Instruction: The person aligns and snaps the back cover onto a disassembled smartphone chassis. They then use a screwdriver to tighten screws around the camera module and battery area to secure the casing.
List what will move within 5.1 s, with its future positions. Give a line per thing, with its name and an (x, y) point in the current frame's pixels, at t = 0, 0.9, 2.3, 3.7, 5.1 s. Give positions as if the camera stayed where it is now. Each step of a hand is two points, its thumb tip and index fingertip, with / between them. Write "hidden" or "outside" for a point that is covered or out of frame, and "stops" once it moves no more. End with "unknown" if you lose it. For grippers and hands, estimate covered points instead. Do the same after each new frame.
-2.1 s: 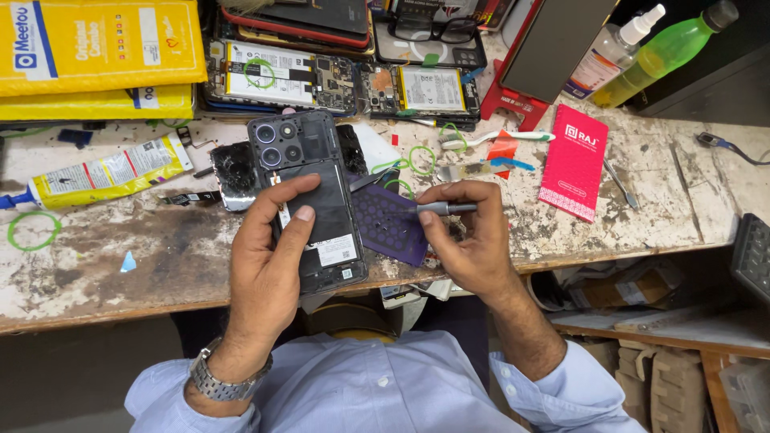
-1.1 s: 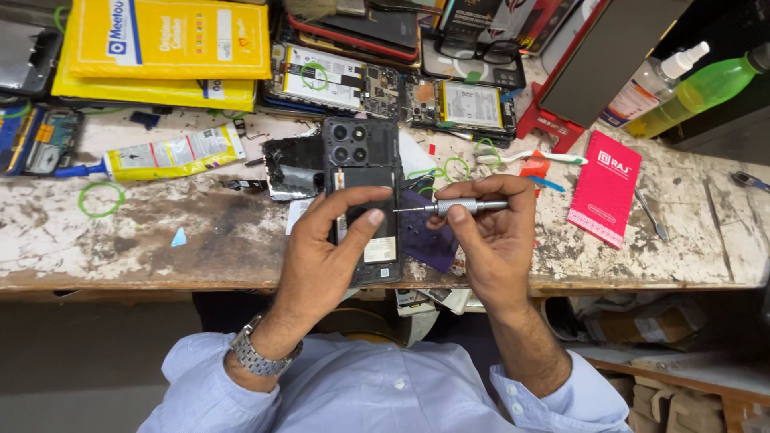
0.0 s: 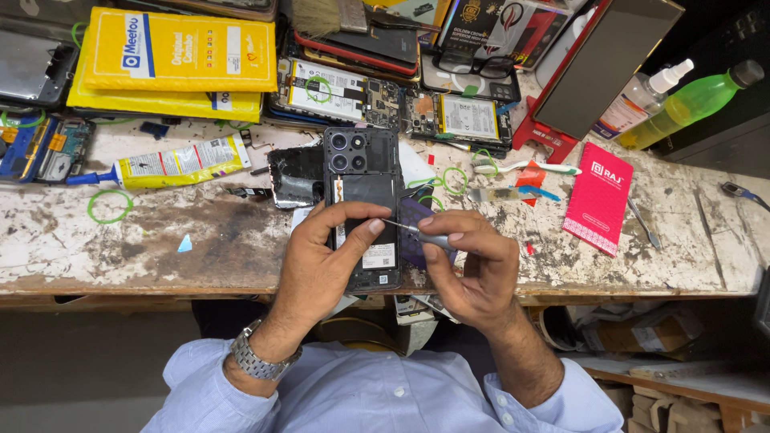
black smartphone without back cover: (363, 208) (375, 219) (364, 223) (361, 209) (371, 222)
silver precision screwdriver: (436, 238) (413, 197) (436, 203) (427, 224) (391, 199)
left hand: (378, 227)/(385, 213) (375, 242)/(389, 213) (365, 226)/(378, 212) (364, 219)/(373, 214) (372, 241)/(380, 214)
right hand: (427, 247)/(458, 237) (399, 205)/(421, 185) (425, 216)/(452, 195) (418, 233)/(443, 224) (389, 208)/(403, 199)

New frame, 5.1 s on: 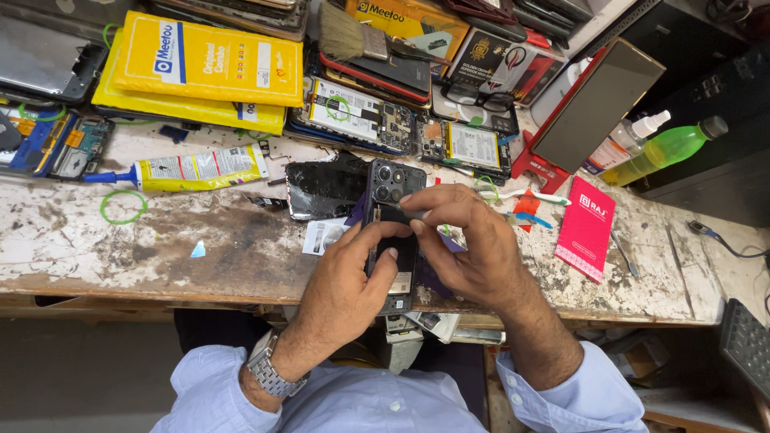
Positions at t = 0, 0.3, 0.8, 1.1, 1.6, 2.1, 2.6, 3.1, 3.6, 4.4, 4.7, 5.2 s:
silver precision screwdriver: (419, 214) (417, 216) (415, 217) (416, 217) (415, 209) (419, 200) (416, 208) (414, 199) (416, 206) (420, 195) (421, 209) (413, 205)
right hand: (414, 223)/(433, 214) (419, 229)/(428, 220) (416, 228)/(424, 223) (415, 227)/(425, 219) (408, 219)/(418, 193) (415, 217)/(430, 195) (413, 210)/(432, 195) (409, 208)/(436, 201) (408, 214)/(430, 197) (406, 208)/(411, 175) (408, 216)/(414, 191) (414, 234)/(416, 205)

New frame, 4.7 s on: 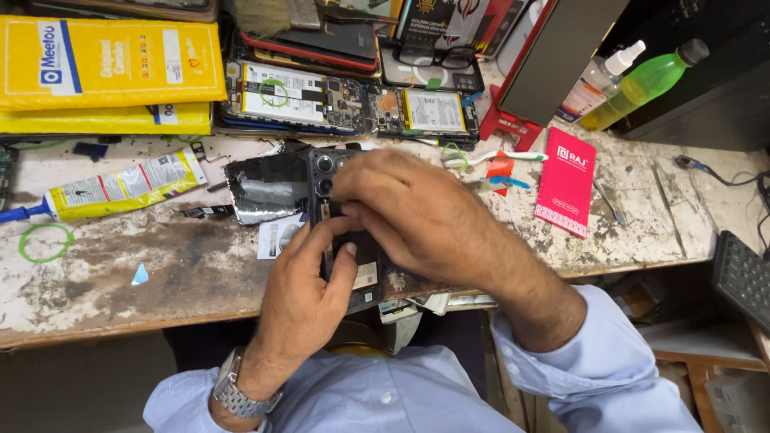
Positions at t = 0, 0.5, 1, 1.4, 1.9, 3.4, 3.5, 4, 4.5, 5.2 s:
black smartphone without back cover: (345, 231) (346, 231) (336, 219) (333, 218) (335, 222) (347, 228) (347, 228) (348, 229) (343, 216) (343, 206)
silver precision screwdriver: (351, 198) (347, 193) (452, 210) (452, 222) (416, 236) (425, 165) (424, 166) (422, 164) (422, 150) hidden
left hand: (348, 246)/(350, 219) (346, 249)/(348, 222) (339, 239)/(351, 211) (347, 233)/(353, 216) (358, 244)/(358, 229) (356, 247)/(366, 220) (356, 247)/(367, 220) (357, 248)/(367, 222) (350, 234)/(363, 208) (338, 206)/(349, 189)
right hand: (339, 208)/(339, 180) (355, 225)/(350, 193) (433, 209)/(444, 202) (437, 224)/(447, 216) (410, 248)/(425, 241) (423, 180)/(436, 171) (423, 180)/(433, 172) (411, 182)/(421, 160) (406, 169)/(422, 142) (407, 191)/(422, 163)

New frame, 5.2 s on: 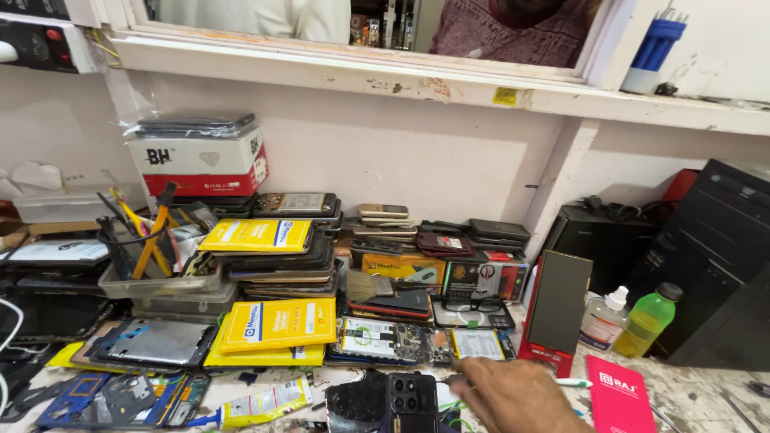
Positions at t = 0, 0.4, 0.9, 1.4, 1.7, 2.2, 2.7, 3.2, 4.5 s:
black smartphone without back cover: (413, 419) (392, 396) (390, 405) (379, 401) (376, 424) (381, 415) (379, 413) (395, 421) hidden
silver precision screwdriver: hidden hidden hidden (477, 333) (489, 406) (503, 426) outside outside hidden
left hand: (408, 418)/(416, 401) (410, 420)/(419, 403) (405, 422)/(415, 403) (384, 419)/(385, 396) outside/(385, 417) (392, 431)/(392, 415) (395, 430)/(393, 415) outside/(415, 425) unknown
right hand: (454, 389)/(461, 366) (430, 351)/(435, 337) (442, 369)/(433, 353) (469, 341)/(471, 324) (479, 412)/(481, 396) (494, 429)/(494, 416) outside outside/(483, 428) (435, 418)/(441, 410)

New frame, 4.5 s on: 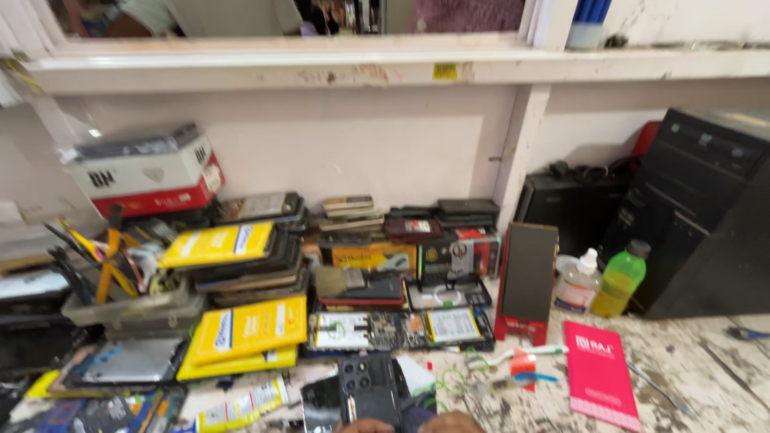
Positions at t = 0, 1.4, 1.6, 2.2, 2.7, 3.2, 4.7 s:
right hand: (423, 426)/(427, 417) outside outside outside outside outside outside

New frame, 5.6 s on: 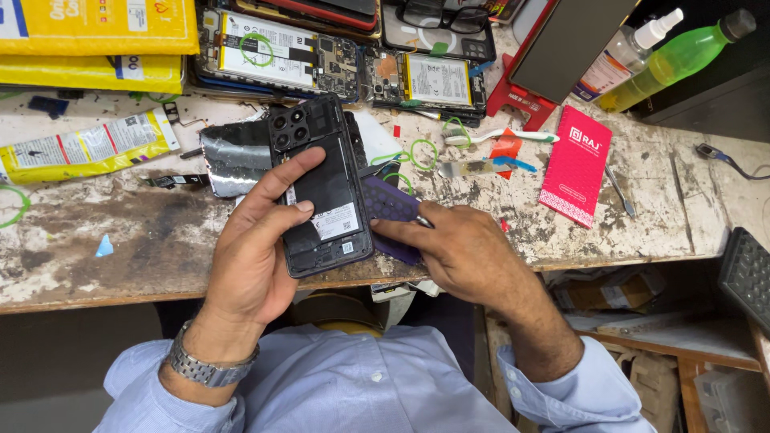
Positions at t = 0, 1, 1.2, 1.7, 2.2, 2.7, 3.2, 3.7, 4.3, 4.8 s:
black smartphone without back cover: (320, 185) (320, 187) (320, 188) (303, 179) (300, 183) (314, 190) (311, 191) (317, 194) (320, 199) (323, 199)
silver precision screwdriver: (425, 223) hidden hidden (450, 190) (450, 200) (424, 197) (414, 205) (405, 222) (427, 218) (421, 218)
left hand: (307, 210)/(320, 156) (310, 213)/(321, 160) (309, 214)/(320, 161) (298, 210)/(304, 159) (323, 216)/(319, 179) (348, 225)/(349, 204) (344, 223)/(344, 209) (339, 226)/(340, 217) (342, 225)/(343, 217) (344, 227)/(346, 216)
right hand: (426, 241)/(380, 215) (422, 215)/(379, 188) (433, 201)/(408, 171) (432, 197)/(452, 156) (439, 204)/(462, 176) (430, 204)/(448, 167) (416, 212)/(441, 179) (404, 234)/(429, 208) (431, 227)/(461, 205) (422, 228)/(452, 205)

